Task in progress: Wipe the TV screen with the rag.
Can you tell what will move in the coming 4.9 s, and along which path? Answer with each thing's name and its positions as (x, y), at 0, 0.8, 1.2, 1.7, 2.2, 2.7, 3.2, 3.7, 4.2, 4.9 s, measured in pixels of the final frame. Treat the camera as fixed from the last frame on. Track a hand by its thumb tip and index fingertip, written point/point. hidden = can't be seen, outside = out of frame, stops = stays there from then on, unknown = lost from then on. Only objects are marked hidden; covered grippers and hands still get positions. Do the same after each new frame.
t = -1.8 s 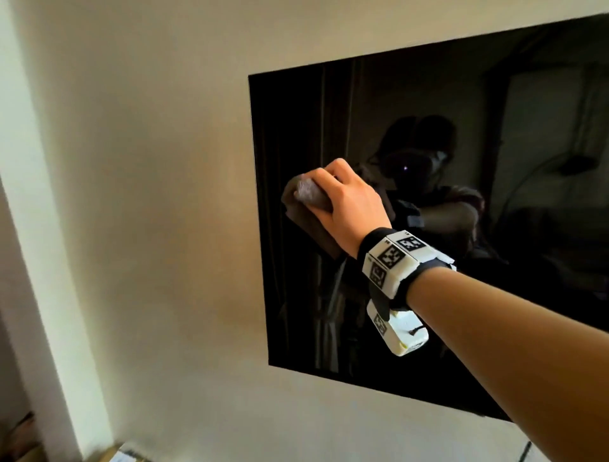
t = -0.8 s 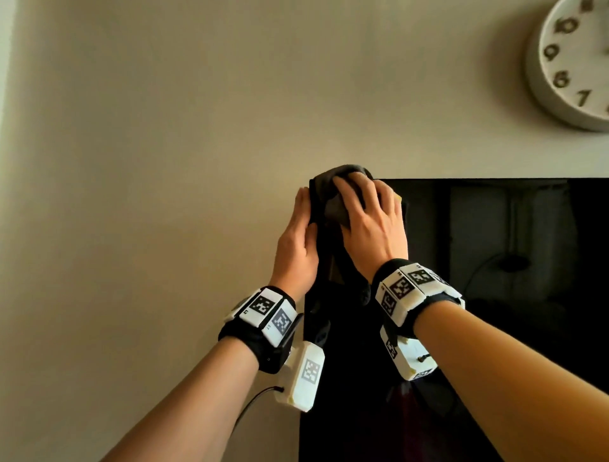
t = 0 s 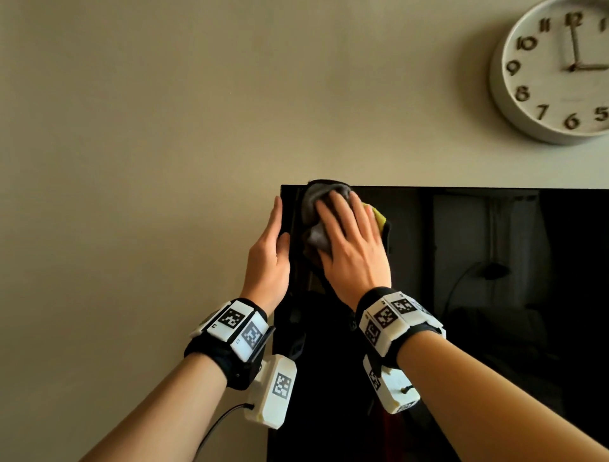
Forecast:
gray and yellow rag: (339, 215) (435, 212) (457, 215) (516, 208) (530, 213) (592, 215) (578, 223) outside outside outside
left hand: (285, 234)/(277, 196) (383, 264)/(361, 195) (382, 266)/(358, 196) (377, 266)/(359, 195) (482, 303)/(454, 201) (504, 316)/(474, 204) (507, 315)/(474, 205) (564, 326)/(534, 207) outside/(601, 210) outside/(605, 211)
right hand: (328, 233)/(339, 197) (414, 229)/(432, 195) (414, 245)/(428, 206) (476, 226)/(498, 192) (502, 231)/(523, 194) (548, 235)/(573, 199) (560, 240)/(579, 202) (601, 240)/outside outside outside

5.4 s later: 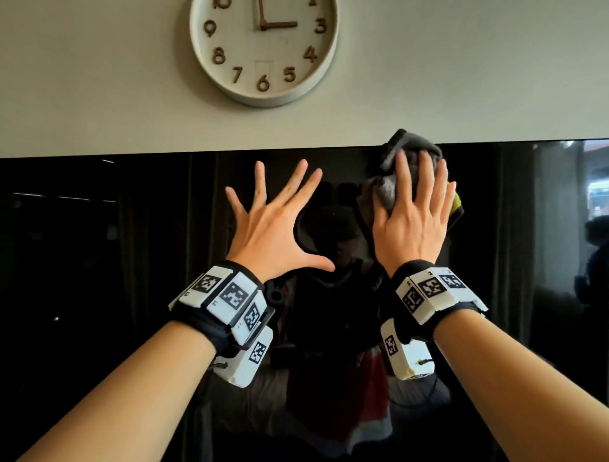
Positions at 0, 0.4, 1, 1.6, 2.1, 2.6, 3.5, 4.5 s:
gray and yellow rag: (415, 172) (408, 183) (460, 174) (509, 181) (547, 179) (553, 178) (577, 246) (537, 306)
left hand: (334, 269)/(315, 170) (337, 266)/(314, 171) (337, 267)/(314, 172) (453, 271)/(434, 167) (459, 270)/(434, 171) (460, 269)/(434, 171) (505, 334)/(492, 230) (458, 386)/(435, 281)
right hand: (374, 194)/(396, 159) (375, 208)/(390, 170) (411, 203)/(429, 165) (480, 199)/(500, 161) (509, 199)/(536, 164) (523, 197)/(547, 160) (538, 263)/(561, 230) (501, 323)/(528, 293)

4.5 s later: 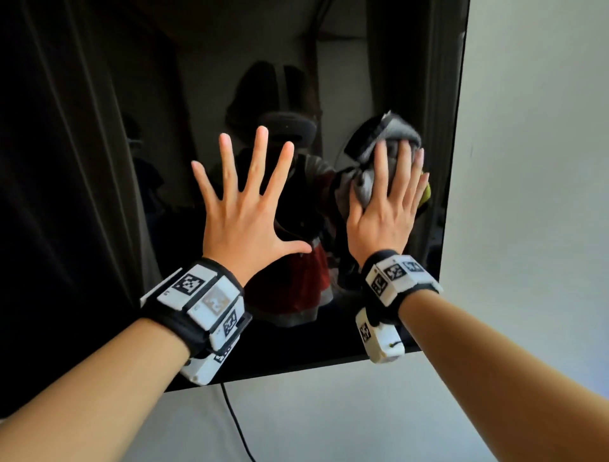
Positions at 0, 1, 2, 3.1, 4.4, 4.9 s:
gray and yellow rag: (388, 161) (315, 177) (246, 198) (145, 220) outside outside
left hand: (314, 247)/(284, 144) (242, 257)/(199, 151) (203, 259)/(153, 159) (110, 294)/(45, 195) outside outside
right hand: (357, 184)/(383, 149) (288, 201)/(306, 161) (225, 218)/(238, 179) (132, 230)/(130, 189) outside outside

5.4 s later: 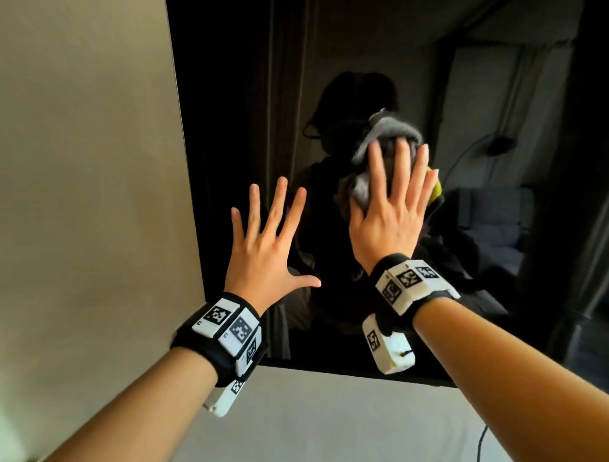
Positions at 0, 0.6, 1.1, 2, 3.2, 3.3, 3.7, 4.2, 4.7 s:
gray and yellow rag: (394, 163) (362, 136) (303, 132) (235, 195) (240, 255) (246, 235) (272, 251) (313, 281) (377, 266)
left hand: (322, 286)/(296, 194) (315, 288)/(290, 197) (272, 331)/(260, 243) (202, 257)/(196, 225) (206, 304)/(202, 273) (206, 305)/(201, 274) (209, 313)/(200, 280) (295, 351)/(257, 280) (304, 351)/(265, 283)
right hand: (357, 190)/(376, 147) (326, 164)/(347, 120) (282, 163)/(283, 118) (223, 219)/(212, 179) (225, 271)/(224, 240) (230, 264)/(230, 233) (254, 279)/(254, 251) (300, 296)/(293, 268) (352, 287)/(350, 257)

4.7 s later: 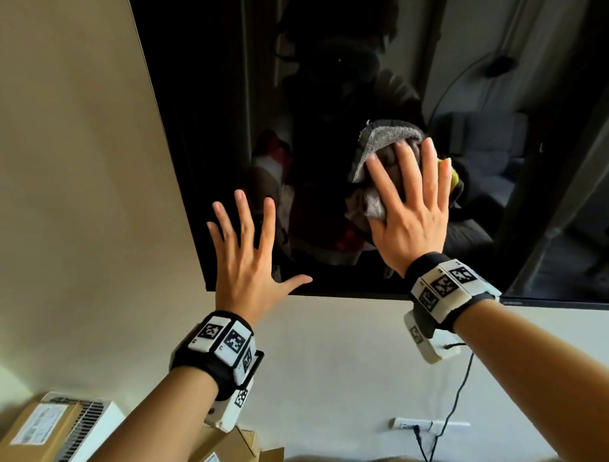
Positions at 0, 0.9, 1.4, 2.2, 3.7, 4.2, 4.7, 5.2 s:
gray and yellow rag: (400, 171) (496, 136) (478, 184) (601, 151) outside outside outside outside
left hand: (309, 276)/(261, 202) (403, 250)/(339, 163) (404, 247)/(336, 173) (523, 245)/(461, 154) outside outside outside outside
right hand: (367, 199)/(367, 161) (452, 165)/(470, 120) (468, 197)/(470, 157) (582, 171)/(608, 120) outside outside outside outside

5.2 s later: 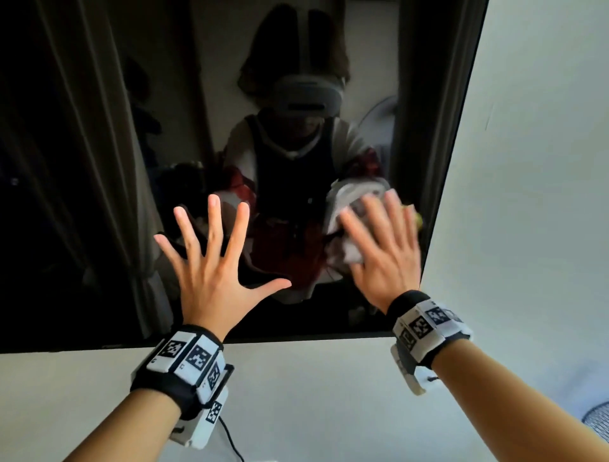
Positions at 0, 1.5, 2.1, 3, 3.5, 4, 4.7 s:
gray and yellow rag: (367, 221) (375, 287) (381, 261) (312, 289) (281, 291) (205, 297) (181, 291)
left hand: (288, 277)/(239, 205) (300, 289)/(270, 225) (289, 297)/(266, 231) (223, 322)/(216, 265) (189, 320)/(171, 262) (96, 320)/(68, 260) (92, 321)/(62, 261)
right hand: (357, 234)/(358, 196) (361, 297)/(372, 269) (356, 279)/(385, 252) (295, 287)/(339, 278) (253, 292)/(297, 279) (182, 300)/(222, 283) (153, 297)/(202, 285)

